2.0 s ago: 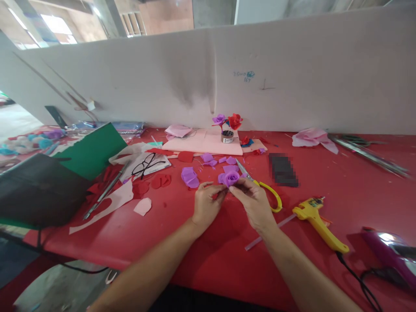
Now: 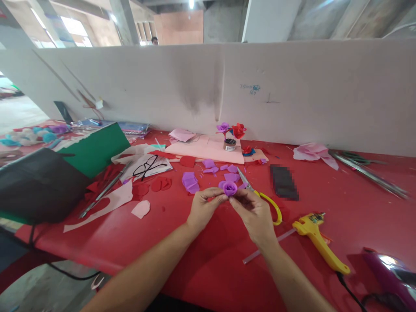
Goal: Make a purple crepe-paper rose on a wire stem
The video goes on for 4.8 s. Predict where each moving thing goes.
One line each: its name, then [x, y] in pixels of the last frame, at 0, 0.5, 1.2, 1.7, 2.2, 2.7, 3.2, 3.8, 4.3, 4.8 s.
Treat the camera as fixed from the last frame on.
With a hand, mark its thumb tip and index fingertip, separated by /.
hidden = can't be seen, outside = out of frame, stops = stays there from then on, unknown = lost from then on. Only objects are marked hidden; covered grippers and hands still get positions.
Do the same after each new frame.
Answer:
purple crepe-paper rose: [229, 188] [229, 192] [227, 189] [227, 188] [222, 186] [210, 179] [215, 179] [215, 178] [219, 182] [219, 182]
left hand: [228, 196]/[230, 192] [228, 198]/[229, 193] [227, 198]/[228, 192] [230, 200]/[229, 192] [227, 198]/[227, 192] [221, 192]/[221, 191] [221, 193]/[222, 192] [219, 193]/[220, 192] [222, 196]/[223, 196] [223, 195]/[222, 196]
right hand: [230, 198]/[230, 194] [230, 200]/[231, 196] [225, 202]/[224, 199] [227, 200]/[225, 198] [226, 199]/[222, 195] [227, 200]/[222, 198] [321, 247]/[318, 235] [310, 202]/[298, 180] [301, 193]/[288, 174] [299, 192]/[288, 176]

